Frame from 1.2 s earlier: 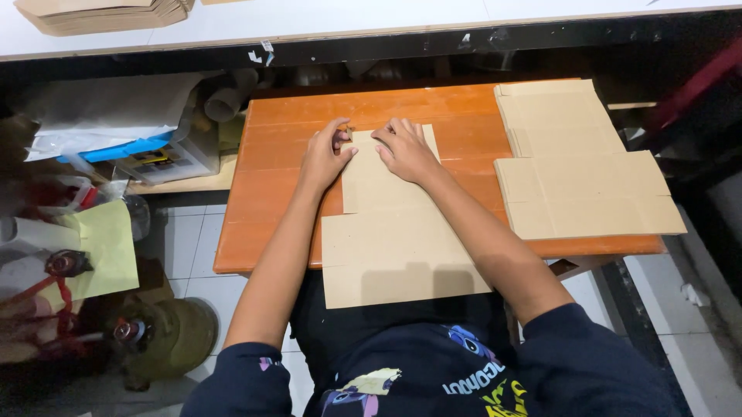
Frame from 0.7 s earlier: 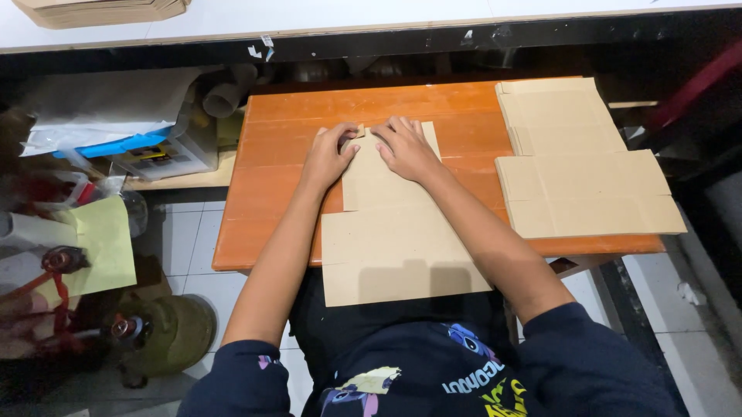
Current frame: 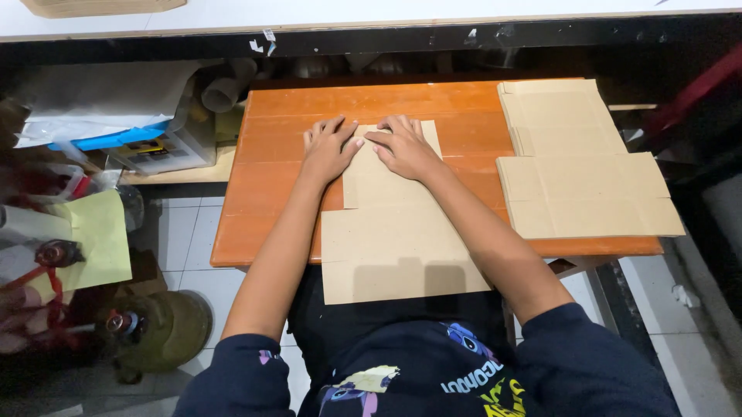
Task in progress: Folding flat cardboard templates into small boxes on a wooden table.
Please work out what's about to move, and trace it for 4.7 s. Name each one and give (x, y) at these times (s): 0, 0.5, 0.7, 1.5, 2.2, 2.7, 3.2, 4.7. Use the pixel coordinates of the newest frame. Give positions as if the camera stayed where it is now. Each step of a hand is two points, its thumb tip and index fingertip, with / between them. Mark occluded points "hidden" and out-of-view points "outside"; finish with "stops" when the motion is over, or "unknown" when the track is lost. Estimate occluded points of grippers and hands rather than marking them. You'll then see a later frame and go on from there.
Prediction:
left hand: (359, 143)/(358, 128) (363, 150)/(364, 141) (362, 149)/(360, 135) (369, 146)/(362, 130) (365, 148)/(362, 141) (367, 144)/(362, 138) (365, 138)/(362, 131) (343, 145)/(343, 134)

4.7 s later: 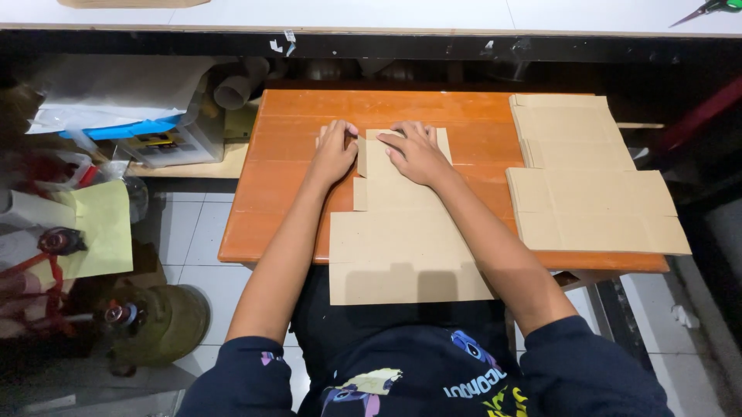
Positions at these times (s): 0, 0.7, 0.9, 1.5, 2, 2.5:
left hand: (355, 146)/(355, 136) (373, 154)/(374, 140) (374, 155)/(374, 137) (380, 169)/(373, 132) (381, 169)/(372, 130) (374, 146)/(376, 128)

